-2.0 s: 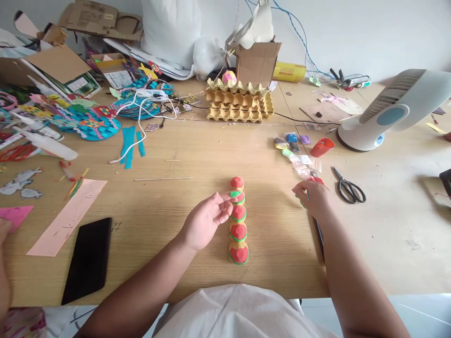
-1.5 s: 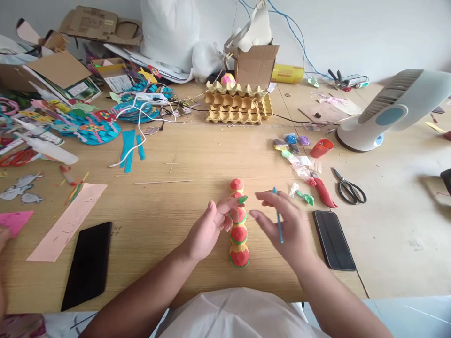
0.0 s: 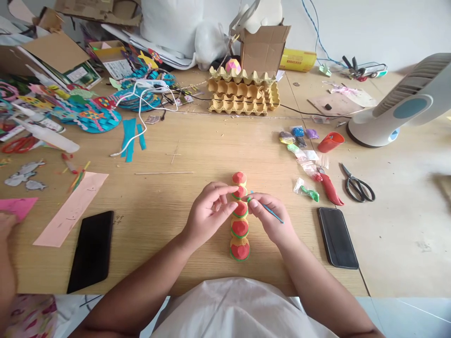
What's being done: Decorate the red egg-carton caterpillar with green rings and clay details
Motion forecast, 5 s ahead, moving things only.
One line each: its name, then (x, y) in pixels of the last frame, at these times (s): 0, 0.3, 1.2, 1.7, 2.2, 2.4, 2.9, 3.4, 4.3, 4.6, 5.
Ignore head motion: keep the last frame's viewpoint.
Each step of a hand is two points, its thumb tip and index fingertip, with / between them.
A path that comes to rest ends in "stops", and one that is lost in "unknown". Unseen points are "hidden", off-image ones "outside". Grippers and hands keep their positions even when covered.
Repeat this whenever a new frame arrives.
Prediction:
green clay strip: (248, 200) (243, 205) (244, 208) (243, 208) (243, 209) (241, 209) (241, 208) (241, 209) (243, 207) (249, 205) (248, 206)
left hand: (236, 203)/(238, 190) (240, 209)/(247, 206) (238, 209)/(250, 208) (242, 210)/(246, 207) (239, 208)/(244, 206) (240, 210)/(242, 207) (240, 208)/(242, 208) (240, 210)/(240, 211) (238, 209)/(242, 209) (238, 207)/(246, 204) (238, 207)/(247, 204)
right hand: (249, 199)/(243, 205) (241, 208)/(238, 218) (239, 217)/(241, 214) (240, 208)/(244, 219) (241, 210)/(244, 211) (242, 207)/(244, 217) (243, 206)/(245, 215) (244, 205)/(251, 222) (242, 206)/(243, 212) (242, 207)/(243, 209) (240, 209)/(242, 210)

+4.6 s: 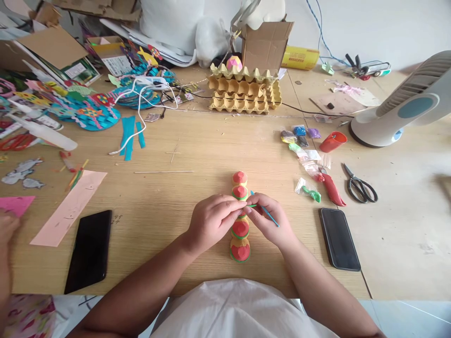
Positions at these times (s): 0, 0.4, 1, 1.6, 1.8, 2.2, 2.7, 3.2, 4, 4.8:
green clay strip: (250, 206) (249, 207) (249, 207) (249, 207) (246, 207) (241, 208) (247, 206) (245, 206) stops

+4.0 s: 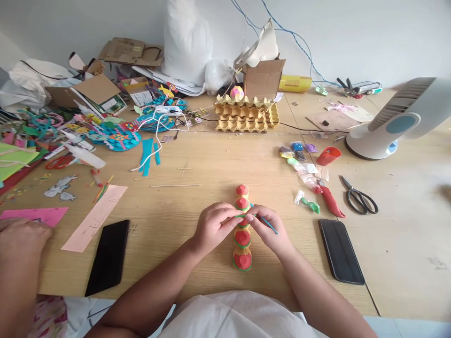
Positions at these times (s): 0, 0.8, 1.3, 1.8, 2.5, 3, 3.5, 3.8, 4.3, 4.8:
left hand: (241, 218)/(244, 215) (240, 218)/(245, 214) (244, 221)/(247, 215) (244, 221)/(245, 212) (239, 216)/(240, 219) (246, 227)/(244, 211) (240, 215)/(246, 213) stops

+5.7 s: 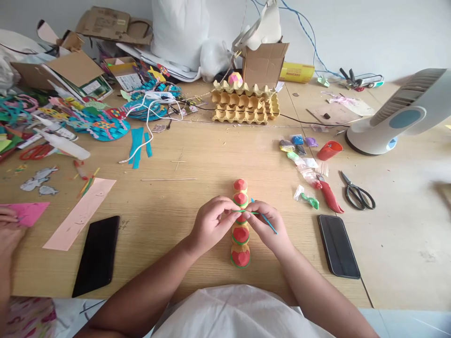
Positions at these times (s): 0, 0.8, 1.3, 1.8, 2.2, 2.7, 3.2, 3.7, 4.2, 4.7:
green clay strip: (246, 211) (242, 212) (243, 211) (242, 211) (240, 210) (243, 205) (242, 205) (242, 203) (242, 198) (243, 191)
blue sculpting tool: (264, 217) (265, 216) (263, 216) (266, 218) (267, 216) (266, 213) (266, 212) (267, 209) (266, 206) (262, 196)
left hand: (239, 212)/(239, 212) (239, 212)/(242, 209) (238, 211)/(239, 210) (238, 212)/(242, 211) (240, 214)/(242, 205) (236, 207)/(238, 205) (237, 207)/(237, 204) (237, 205)/(237, 202) (237, 200)/(235, 198) (238, 188)/(237, 189)
right hand: (242, 213)/(243, 217) (242, 215)/(244, 216) (241, 217)/(241, 212) (248, 208)/(246, 219) (250, 205)/(247, 215) (248, 206)/(248, 216) (247, 206)/(247, 212) (248, 202)/(248, 207) (248, 197)/(248, 206) (249, 190)/(248, 197)

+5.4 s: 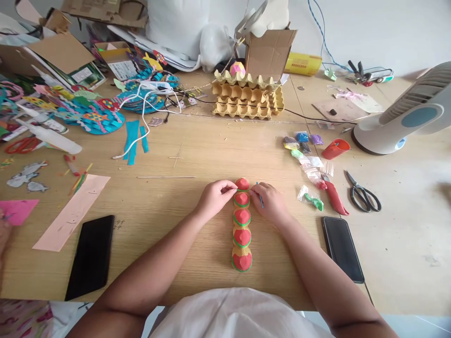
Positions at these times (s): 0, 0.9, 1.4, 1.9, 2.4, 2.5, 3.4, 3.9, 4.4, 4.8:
blue sculpting tool: (260, 197) (261, 194) (262, 193) (262, 192) (261, 190) (262, 190) (264, 193) (267, 193) (266, 192) (262, 182)
left hand: (236, 190)/(237, 190) (233, 189)/(235, 188) (233, 188)/(234, 186) (233, 186)/(234, 186) (232, 186)/(235, 186) (231, 186)/(235, 185) (232, 190)/(231, 187) (234, 188)/(229, 185) (238, 192)/(234, 185) (237, 191)/(239, 186)
right hand: (251, 192)/(252, 199) (250, 191)/(252, 196) (252, 189)/(251, 193) (252, 187)/(250, 190) (251, 186)/(251, 189) (252, 186)/(251, 189) (249, 192)/(247, 190) (248, 191)/(248, 190) (250, 191)/(249, 190) (263, 180)/(256, 183)

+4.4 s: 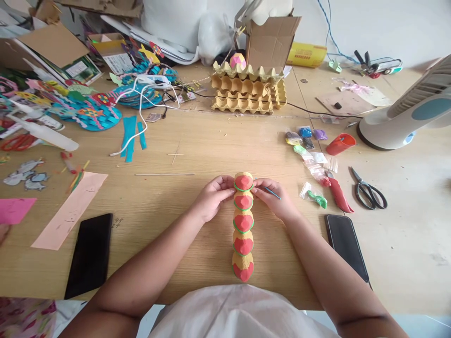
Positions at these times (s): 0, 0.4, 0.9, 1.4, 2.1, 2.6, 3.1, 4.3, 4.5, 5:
blue sculpting tool: (268, 190) (264, 179) (275, 183) (267, 185) stops
right hand: (251, 189)/(250, 187) (264, 177)/(257, 180) (261, 183)/(264, 185) (256, 186)/(259, 187) (255, 185)/(257, 186) (255, 185)/(256, 186) (253, 185)/(255, 185) (254, 184)/(256, 184) (255, 184)/(258, 184) (256, 184)/(260, 185)

